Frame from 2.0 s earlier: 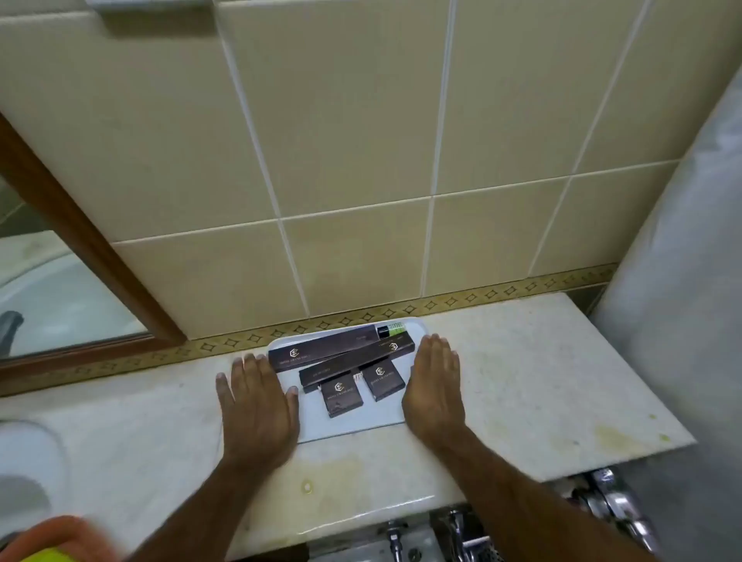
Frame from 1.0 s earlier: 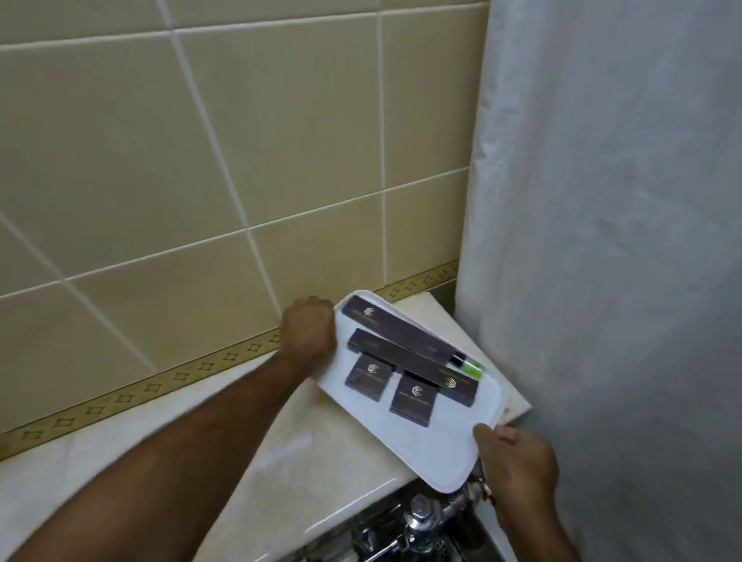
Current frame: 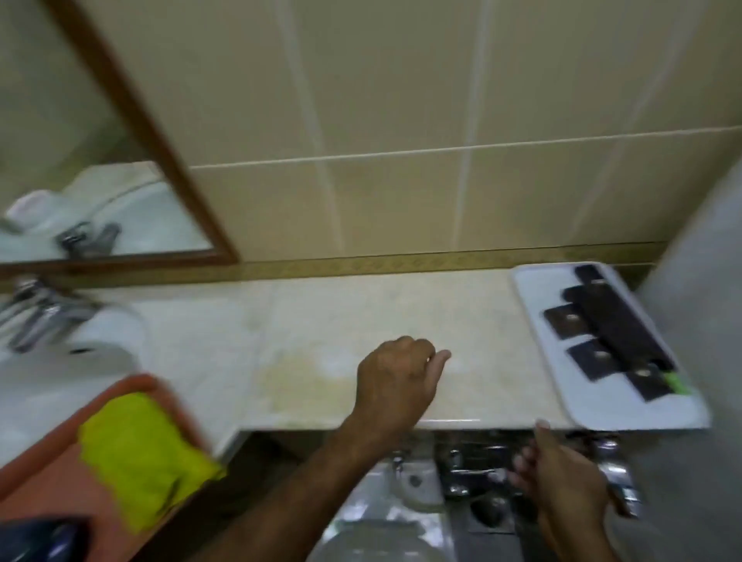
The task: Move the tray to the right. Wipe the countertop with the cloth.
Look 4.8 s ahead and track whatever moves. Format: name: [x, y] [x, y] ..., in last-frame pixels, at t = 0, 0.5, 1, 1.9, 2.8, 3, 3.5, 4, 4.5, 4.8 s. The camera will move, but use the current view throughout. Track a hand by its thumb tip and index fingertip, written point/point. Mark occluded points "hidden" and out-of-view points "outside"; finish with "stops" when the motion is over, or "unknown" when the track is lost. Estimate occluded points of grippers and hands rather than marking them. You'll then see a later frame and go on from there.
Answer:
yellow cloth: [141, 458] [75, 464] [132, 396] [333, 334] [433, 381] [363, 379] [217, 407] [194, 411] [204, 404] [210, 400]
left hand: [438, 351]/[421, 366] [97, 443]/[66, 476] [144, 347]/[143, 350] [244, 345]/[232, 317] [252, 342]/[243, 316] [198, 344]/[182, 320] [149, 409]/[125, 394] [256, 370]/[232, 339] [517, 286]/[494, 283] [501, 288]/[501, 288]
right hand: [535, 419]/[522, 445] [134, 460]/[149, 459] [176, 409]/[195, 381] [318, 320]/[331, 298] [419, 365]/[451, 344] [346, 364]/[377, 337] [179, 412]/[182, 372] [343, 398]/[348, 384] [582, 413]/[574, 428] [616, 430]/[608, 449]

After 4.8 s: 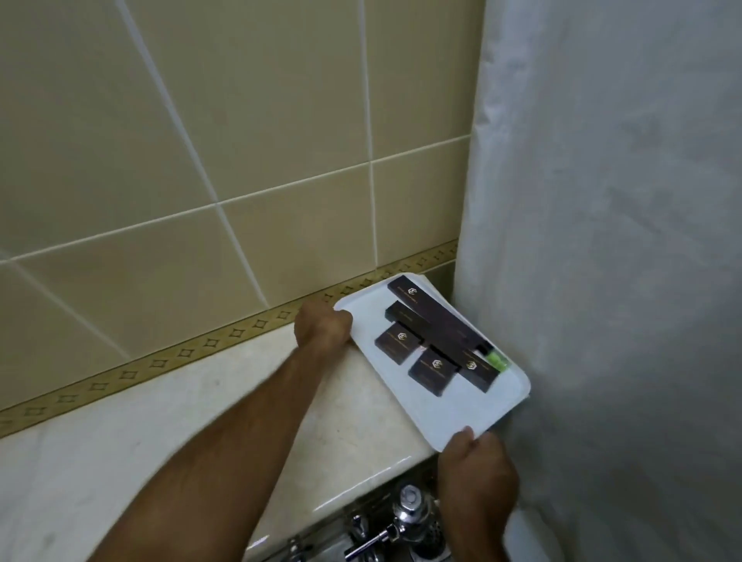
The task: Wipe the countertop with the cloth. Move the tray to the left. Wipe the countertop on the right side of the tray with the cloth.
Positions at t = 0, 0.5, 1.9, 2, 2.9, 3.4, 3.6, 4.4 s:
white tray with toiletry boxes: [432, 357] [218, 404] [169, 428] stops
yellow cloth: outside outside [359, 392] [372, 392] [433, 328] [429, 420] [366, 467] outside
left hand: [337, 323]/[338, 324] [134, 458]/[124, 489] [333, 341]/[325, 319] [337, 345]/[320, 329] [309, 384]/[277, 355] [305, 396]/[259, 363] [149, 503]/[79, 484] outside
right hand: [470, 433]/[470, 455] [352, 397]/[361, 420] [389, 403]/[401, 398] [404, 402]/[419, 395] [407, 325]/[400, 299] [402, 421]/[408, 383] [341, 473]/[350, 423] outside

